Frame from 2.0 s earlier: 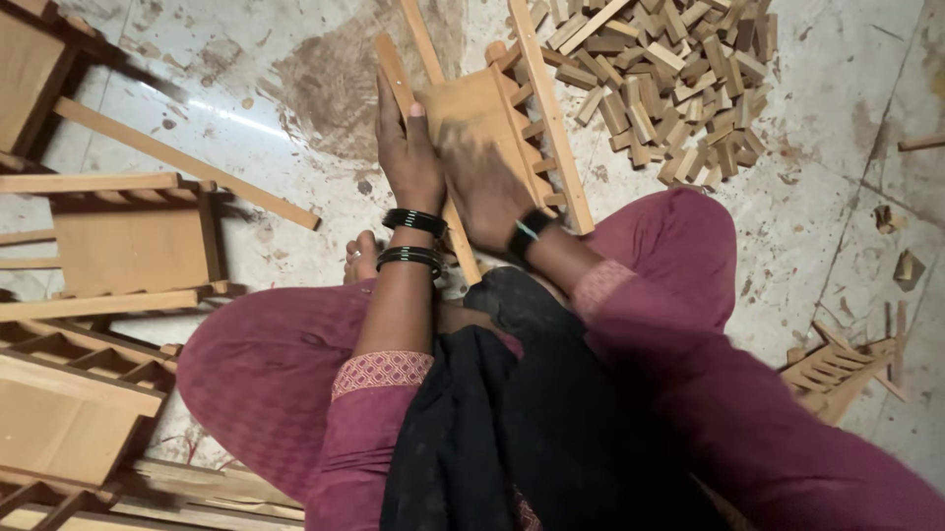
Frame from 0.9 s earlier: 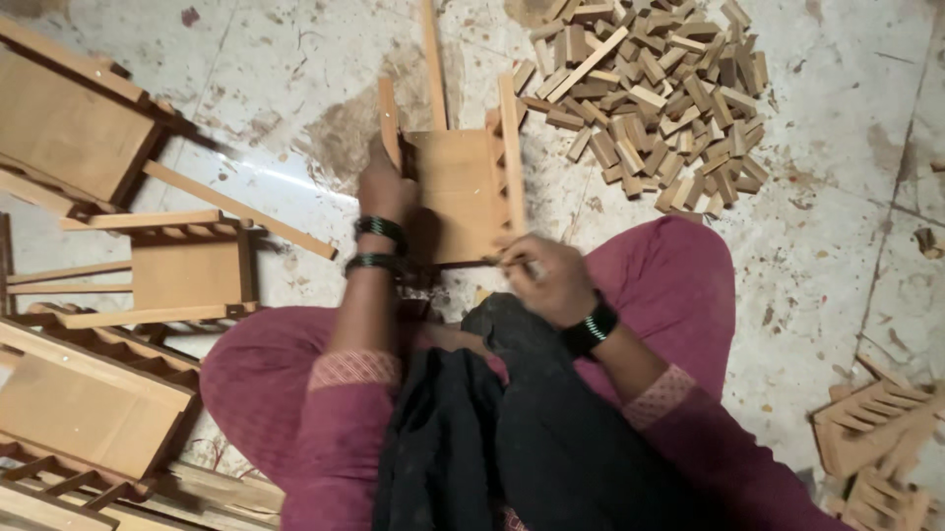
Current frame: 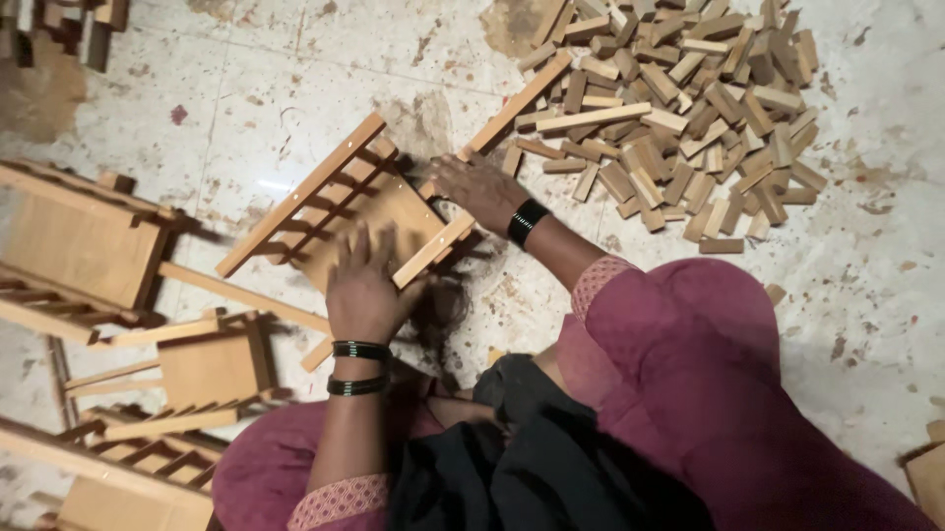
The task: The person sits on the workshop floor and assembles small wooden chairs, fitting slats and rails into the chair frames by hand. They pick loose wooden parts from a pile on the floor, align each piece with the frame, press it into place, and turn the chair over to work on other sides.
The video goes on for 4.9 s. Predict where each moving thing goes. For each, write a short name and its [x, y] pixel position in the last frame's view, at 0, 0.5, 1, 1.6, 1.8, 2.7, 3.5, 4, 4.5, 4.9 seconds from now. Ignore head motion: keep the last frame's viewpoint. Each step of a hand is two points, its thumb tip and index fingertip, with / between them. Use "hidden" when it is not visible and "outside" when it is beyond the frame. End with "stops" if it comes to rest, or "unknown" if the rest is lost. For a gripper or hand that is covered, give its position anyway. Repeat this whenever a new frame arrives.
small wooden cart frame with slatted sides and long pole: [376, 233] [371, 237] [398, 289] [352, 272] [358, 263] [366, 255] [372, 291] [366, 219] [374, 253] [375, 258]
small folded piece of sandpaper: hidden hidden hidden hidden hidden hidden [582, 214] [624, 265] [784, 322] outside
left hand: [431, 280]/[382, 224] [424, 291]/[398, 240] [374, 285]/[361, 251] [324, 208]/[321, 203] [329, 198]/[329, 202] [340, 205]/[335, 203] [358, 229]/[350, 243] [430, 204]/[414, 200] [466, 277]/[431, 224] [603, 500]/[606, 433]
right hand: [454, 169]/[447, 161] [497, 159]/[477, 142] [604, 145]/[597, 129] [550, 165]/[536, 147] [485, 218]/[472, 206] [638, 65]/[629, 21] [595, 240]/[590, 207] [638, 282]/[623, 253] [815, 344]/[792, 308] outside

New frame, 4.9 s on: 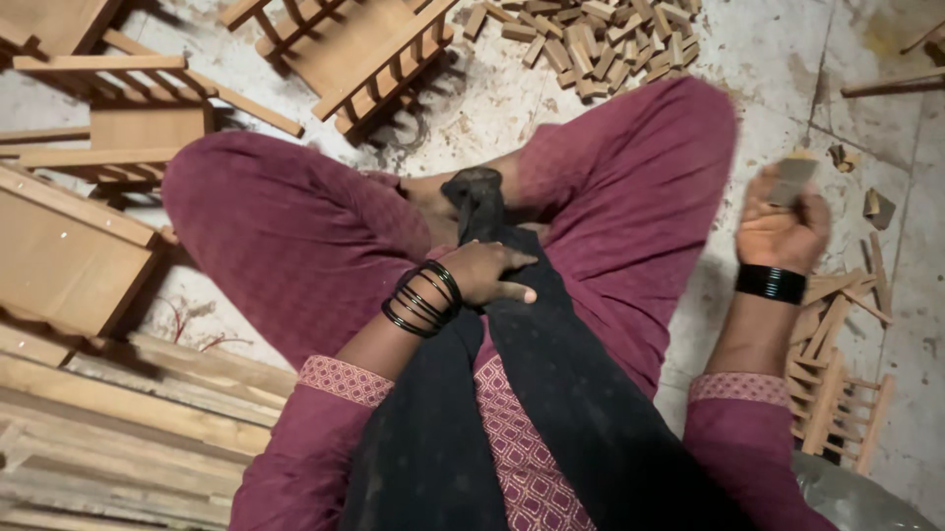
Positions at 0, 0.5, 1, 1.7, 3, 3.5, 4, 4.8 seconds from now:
small wooden cart frame with slatted sides and long pole: [354, 47] [354, 47] [364, 43] [430, 71] [434, 59] [429, 56] [433, 46] [437, 52]
small folded piece of sandpaper: [790, 180] [745, 138] [694, 89] [664, 183] hidden hidden hidden hidden
left hand: [528, 299]/[532, 259] [492, 185]/[485, 145] [392, 104]/[385, 89] [397, 28]/outside [378, 11]/outside [368, 14]/[367, 3] [389, 33]/outside [394, 35]/outside
right hand: [815, 186]/[798, 165] [804, 139]/[797, 122] [693, 109]/[677, 100] [676, 179]/[658, 176] [478, 89]/[484, 96] [428, 103]/[432, 57] [402, 104]/[396, 72] [420, 107]/[413, 63]

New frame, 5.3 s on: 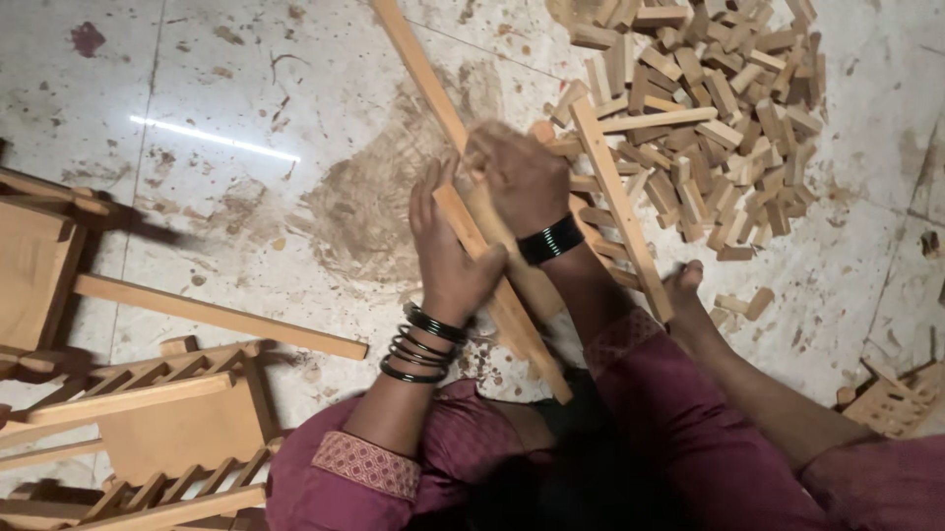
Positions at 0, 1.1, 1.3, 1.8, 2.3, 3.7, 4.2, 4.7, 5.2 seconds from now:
small wooden cart frame with slatted sides and long pole: [532, 243] [542, 227] [536, 227] [540, 252] [537, 385] [429, 255] [436, 266] [458, 250] [555, 237]
small folded piece of sandpaper: hidden [487, 152] hidden hidden hidden hidden hidden hidden [718, 487]
left hand: [493, 237]/[447, 157] [517, 206]/[425, 147] [529, 210]/[407, 160] [463, 260]/[383, 210] [563, 423]/[509, 333] [485, 304]/[486, 257] [479, 296]/[475, 250] [486, 291]/[472, 242] [516, 339]/[513, 268]
right hand: [485, 163]/[471, 138] [475, 140]/[477, 130] [646, 216]/[649, 200] [710, 306]/[713, 296] [608, 343]/[612, 320] [576, 427]/[583, 409] [581, 393]/[561, 399] [789, 432]/[808, 408] [706, 486]/[702, 472]

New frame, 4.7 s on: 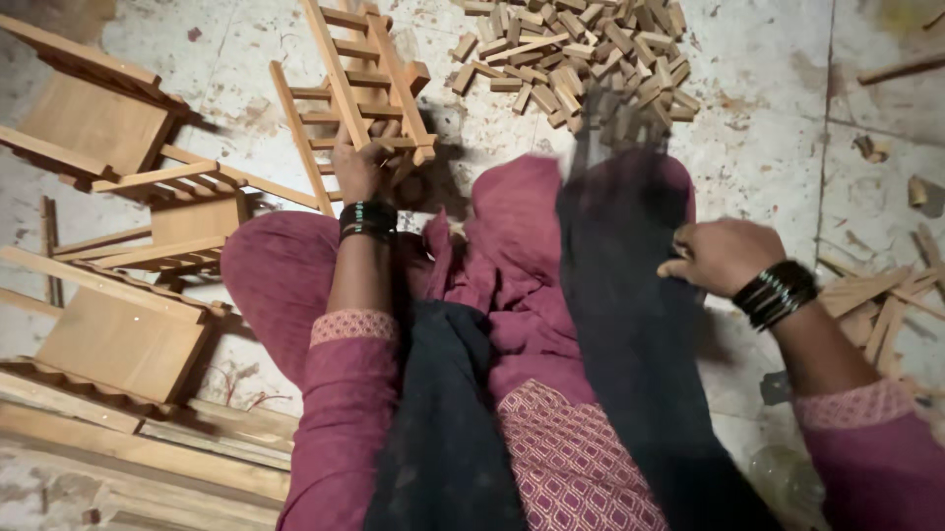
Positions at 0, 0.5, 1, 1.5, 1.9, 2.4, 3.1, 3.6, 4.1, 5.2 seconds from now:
small wooden cart frame with slatted sides and long pole: [362, 103] [434, 103] [460, 129] [456, 121] [446, 121] [431, 111] [452, 128] [456, 143] stops
small folded piece of sandpaper: hidden [626, 334] [564, 217] [502, 99] [451, 3] [449, 221] [541, 145] hidden hidden [479, 112]
left hand: [388, 138]/[374, 102] [418, 183]/[415, 135] [451, 169]/[447, 123] [447, 174]/[447, 115] [431, 170]/[429, 111] [382, 139]/[400, 113] [432, 170]/[419, 123] [443, 149]/[442, 121] [432, 144]/[432, 119] [438, 148]/[427, 120]
right hand: [662, 255]/[685, 241] [613, 332]/[614, 326] [510, 50]/[507, 47] outside [467, 4]/[457, 2] [474, 214]/[457, 215] [543, 144]/[529, 139] [469, 68]/[475, 68] [458, 127]/[449, 116] [488, 116]/[491, 114]

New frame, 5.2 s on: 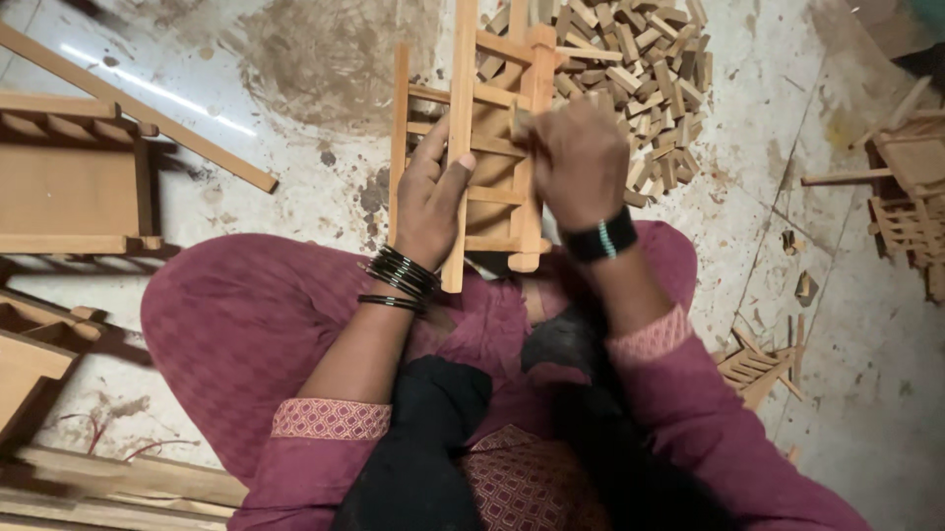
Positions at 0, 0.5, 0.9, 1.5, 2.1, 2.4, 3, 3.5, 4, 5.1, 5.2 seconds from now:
small wooden cart frame with slatted sides and long pole: [484, 152] [496, 159] [502, 159] [504, 163] [502, 167] [515, 182] [503, 168] [496, 165] [512, 171] [521, 205] [509, 229]
small folded piece of sandpaper: [521, 124] [539, 148] [600, 178] [564, 105] [542, 168] [526, 306] [514, 284] [537, 283] [587, 163] hidden hidden
left hand: [468, 161]/[457, 113] [480, 169]/[478, 117] [485, 169]/[485, 117] [490, 175]/[496, 127] [491, 174]/[491, 127] [520, 193]/[519, 139] [496, 170]/[492, 115] [485, 164]/[477, 109] [522, 200]/[525, 144] [530, 258]/[557, 210] [523, 280]/[552, 241]
right hand: [530, 133]/[536, 133] [551, 176]/[544, 165] [605, 210]/[590, 195] [573, 127]/[568, 121] [562, 184]/[556, 179] [561, 295]/[541, 297] [546, 291]/[532, 282] [561, 282]/[541, 272] [602, 184]/[590, 174] [639, 209]/[623, 199] [648, 230]/[636, 217]

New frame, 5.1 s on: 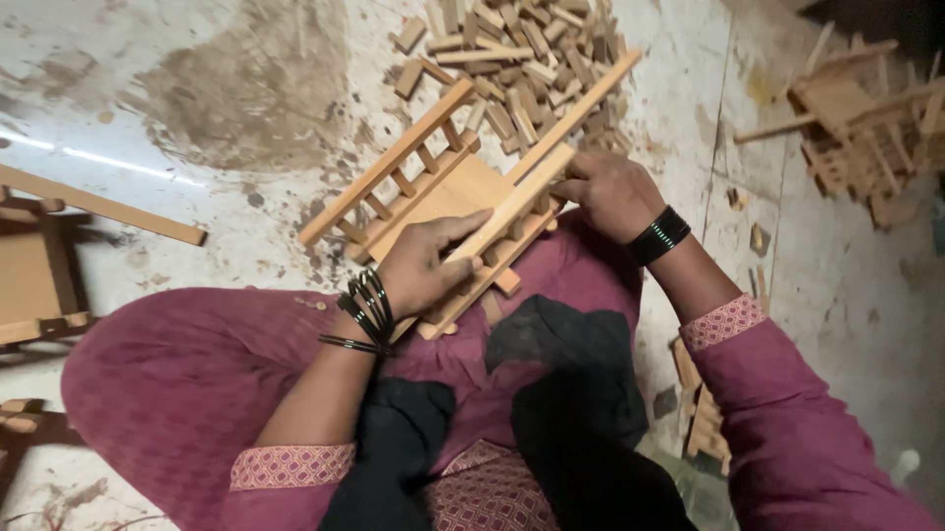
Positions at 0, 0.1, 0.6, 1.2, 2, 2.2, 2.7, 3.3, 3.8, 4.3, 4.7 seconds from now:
small wooden cart frame with slatted sides and long pole: [450, 214] [446, 239] [468, 249] [487, 264] [483, 256] [486, 254] [453, 227] [381, 152] [391, 151] [378, 152] [377, 154]
small folded piece of sandpaper: hidden hidden hidden hidden hidden hidden [621, 197] [445, 58] [467, 115] [489, 170] [442, 169]
left hand: [470, 264]/[488, 213] [469, 286]/[491, 243] [438, 308]/[477, 270] [428, 333]/[478, 294] [451, 318]/[482, 281] [468, 304]/[475, 271] [409, 217]/[412, 210] [342, 161]/[348, 155] [357, 161]/[358, 143] [394, 167]/[296, 114] [405, 186]/[294, 115]
right hand: [570, 197]/[554, 190] [585, 215]/[571, 204] [564, 227]/[556, 217] [676, 237]/[660, 213] [601, 247]/[596, 237] [583, 248]/[576, 230] [628, 209]/[627, 183] [468, 72]/[450, 52] [408, 177]/[412, 178] [488, 183]/[486, 170] [452, 172]/[453, 167]

